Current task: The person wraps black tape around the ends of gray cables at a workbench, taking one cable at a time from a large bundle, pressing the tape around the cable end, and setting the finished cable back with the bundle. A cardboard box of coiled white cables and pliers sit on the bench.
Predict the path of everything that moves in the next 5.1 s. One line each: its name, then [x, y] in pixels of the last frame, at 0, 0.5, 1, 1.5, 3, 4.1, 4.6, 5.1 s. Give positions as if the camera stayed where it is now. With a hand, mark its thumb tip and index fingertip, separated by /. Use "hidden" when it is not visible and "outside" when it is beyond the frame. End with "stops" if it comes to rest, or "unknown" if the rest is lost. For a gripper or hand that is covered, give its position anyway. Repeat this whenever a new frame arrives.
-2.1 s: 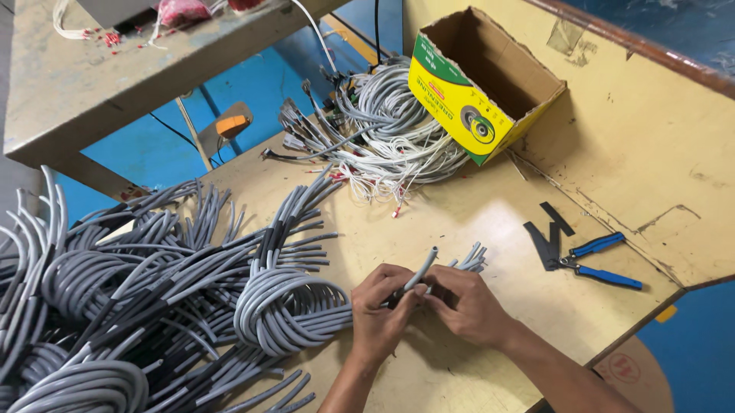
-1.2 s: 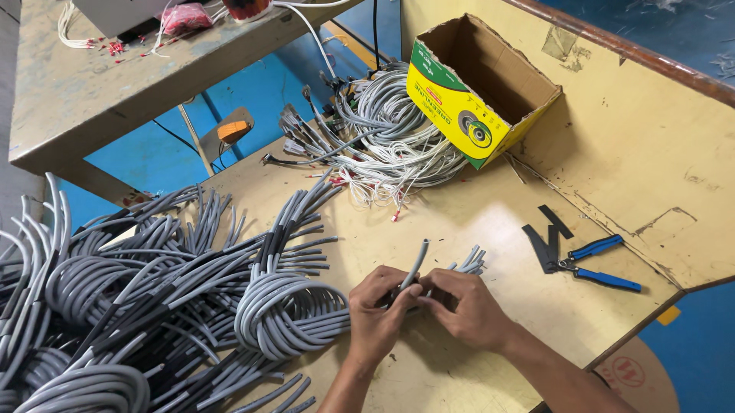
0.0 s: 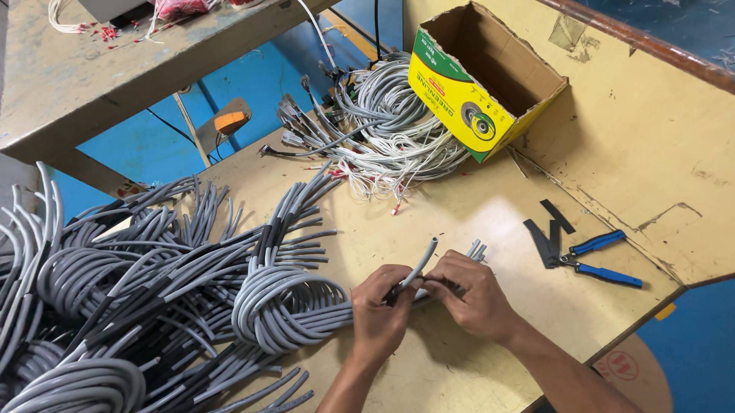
short black sleeve strip: [404, 287] [460, 268] [431, 256] [463, 254] [481, 243] [441, 267] [421, 277] [437, 278]
left hand: [415, 282]/[414, 276] [419, 283]/[418, 277] [409, 274]/[407, 274] [421, 287]/[419, 279] [420, 281]/[422, 272] [398, 267]/[404, 269] [397, 264]/[400, 261] [438, 282]/[426, 286]
right hand: [428, 284]/[424, 280] [441, 271]/[444, 272] [446, 270]/[425, 255] [442, 264]/[439, 267] [462, 261]/[457, 257] [451, 257]/[442, 259] [445, 264]/[432, 255] [468, 252]/[459, 254]

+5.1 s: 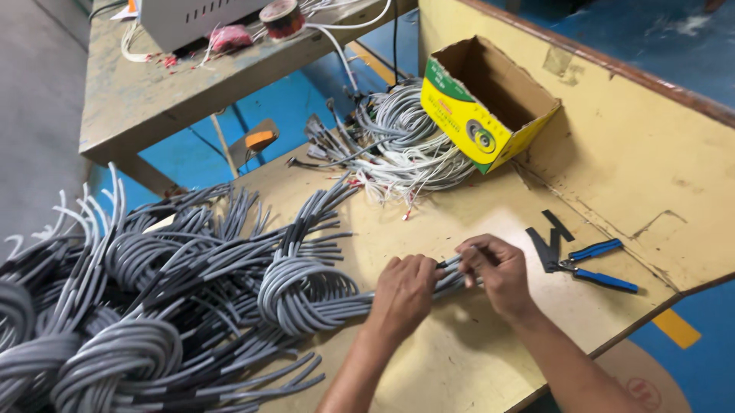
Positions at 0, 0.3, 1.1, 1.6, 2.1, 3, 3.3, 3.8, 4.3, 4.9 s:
knotted bundle of gray cables: [315, 295] [311, 290] [314, 295] [317, 292] [314, 294] [312, 291] [308, 283] [310, 276] [310, 283] [314, 287]
short black sleeve strip: [438, 270] [373, 287] [348, 292] stops
short black sleeve strip: [537, 244] [537, 244] [537, 244] [539, 256] [541, 268] [425, 244] [407, 251] [414, 264] [418, 267] [435, 261]
left hand: [439, 275]/[429, 278] [375, 296]/[371, 295] [427, 280]/[427, 270] [430, 281]/[426, 275] [416, 272]/[417, 267] [411, 262]/[413, 260] [396, 270]/[400, 273] [393, 271]/[397, 270] [395, 275]/[399, 276] [416, 271]/[417, 270]
right hand: [468, 249]/[460, 252] [482, 236]/[474, 237] [475, 226]/[476, 210] [531, 230]/[533, 226] [553, 239]/[542, 227] [439, 230]/[438, 229] [419, 265]/[417, 259] [420, 271]/[416, 260] [417, 271]/[417, 265] [422, 267]/[429, 270]

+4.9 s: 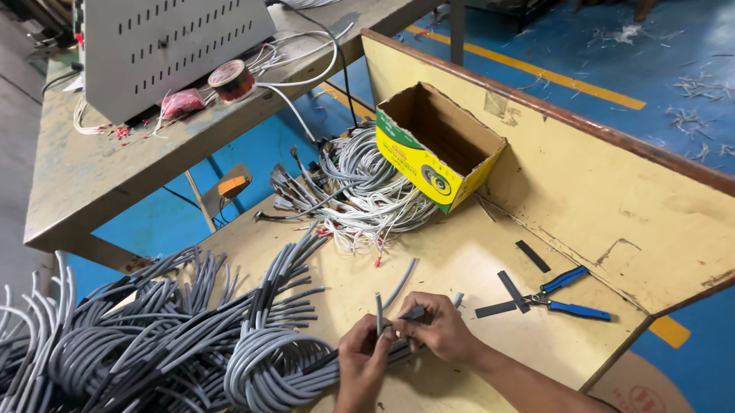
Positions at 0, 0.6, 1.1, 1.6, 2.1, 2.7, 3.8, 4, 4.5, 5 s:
short black sleeve strip: [410, 315] [404, 310] [441, 277] [447, 275] [451, 274] [445, 275] [402, 316] [401, 320] [409, 319] [394, 322]
left hand: [391, 330]/[393, 329] [392, 329]/[389, 334] [395, 325]/[399, 320] [401, 325]/[402, 317] [400, 324]/[401, 313] [405, 325]/[404, 314] [387, 324]/[398, 313] [386, 321]/[403, 309] [410, 328]/[408, 319] [389, 335]/[385, 329]
right hand: [397, 326]/[405, 327] [396, 326]/[392, 323] [437, 281]/[428, 284] [438, 284]/[433, 284] [440, 283]/[436, 285] [436, 288]/[431, 283] [403, 324]/[397, 321] [395, 333]/[388, 327] [423, 304]/[421, 305] [434, 289]/[432, 290]

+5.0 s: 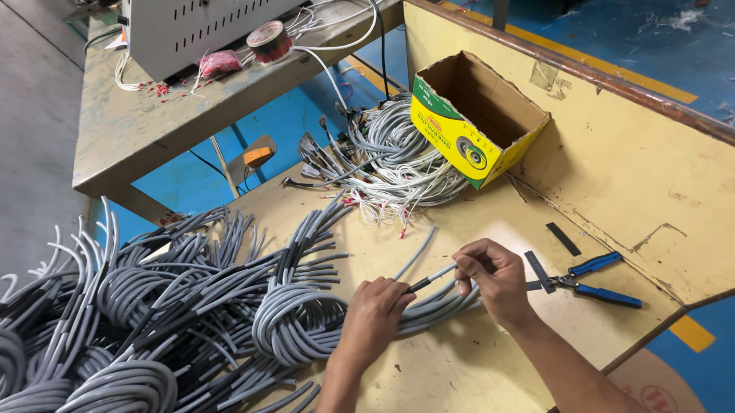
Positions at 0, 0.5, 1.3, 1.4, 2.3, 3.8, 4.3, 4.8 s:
short black sleeve strip: [418, 286] [384, 291] hidden hidden hidden hidden [375, 305] [375, 305]
short black sleeve strip: [539, 271] [539, 271] [532, 262] [528, 264] [427, 270] [428, 278] [484, 236] [490, 232]
left hand: [412, 298]/[408, 293] [377, 303]/[373, 299] [408, 302]/[407, 299] [407, 298]/[404, 294] [414, 285]/[416, 296] [412, 293]/[406, 302] [421, 299]/[427, 277] [424, 300]/[433, 280]
right hand: [460, 259]/[457, 260] [474, 238]/[470, 240] [525, 271]/[547, 265] [528, 270]/[543, 266] [432, 274]/[428, 270] [425, 283]/[416, 284] [478, 238]/[470, 242] [485, 235]/[480, 240]

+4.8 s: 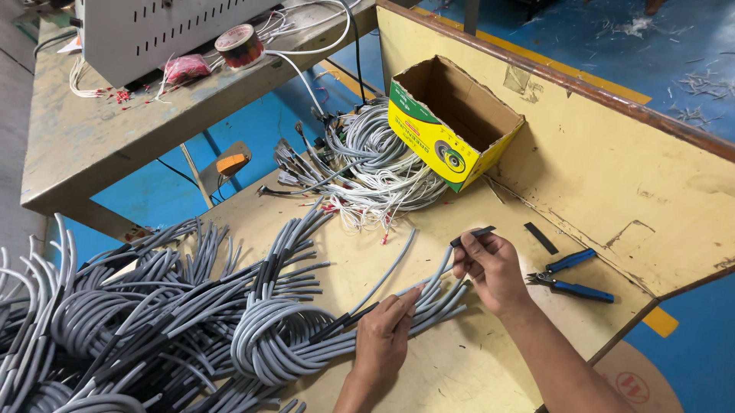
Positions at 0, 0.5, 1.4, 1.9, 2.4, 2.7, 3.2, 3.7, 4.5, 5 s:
short black sleeve strip: [473, 235] [500, 267] [507, 299] [500, 301] [486, 286] [455, 281] [440, 291] [435, 290] [434, 289] [343, 324]
left hand: [411, 308]/[419, 286] [452, 323]/[460, 293] [455, 331]/[466, 311] [457, 333]/[463, 313] [424, 322]/[423, 318] [420, 316]/[422, 310] [413, 316]/[411, 315] [414, 314]/[411, 311] [444, 298]/[431, 301] [350, 346]/[343, 339]
right hand: [469, 238]/[464, 243] [487, 274]/[484, 276] [496, 312]/[487, 304] [483, 318]/[476, 310] [480, 296]/[473, 288] [450, 292]/[445, 288] [449, 286]/[443, 287] [460, 272]/[451, 269] [477, 267]/[470, 272] [479, 256]/[472, 258]

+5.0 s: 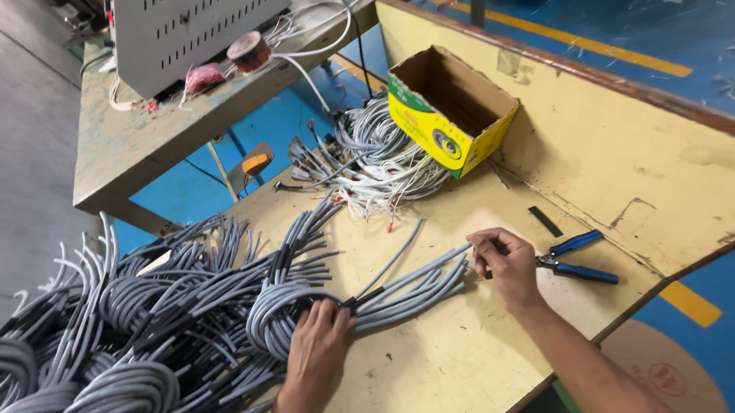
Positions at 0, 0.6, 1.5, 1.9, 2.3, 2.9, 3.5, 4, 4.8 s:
short black sleeve strip: [348, 305] [332, 317] hidden hidden hidden hidden hidden hidden hidden
short black sleeve strip: [488, 275] [488, 275] [415, 258] [390, 264] [385, 257] [387, 260] [380, 264] [438, 223] [445, 224]
left hand: [353, 325]/[346, 318] [405, 300]/[400, 298] [399, 273]/[404, 278] [394, 272]/[398, 279] [400, 283]/[400, 276] [399, 281]/[397, 282] [397, 283]/[394, 286] [401, 283]/[405, 263] [410, 286]/[416, 269]
right hand: [477, 239]/[470, 241] [481, 239]/[480, 231] [426, 262]/[428, 259] [410, 264]/[410, 258] [408, 276]/[407, 265] [410, 275]/[410, 270] [411, 279]/[407, 273] [456, 229]/[450, 232] [459, 232]/[461, 238]

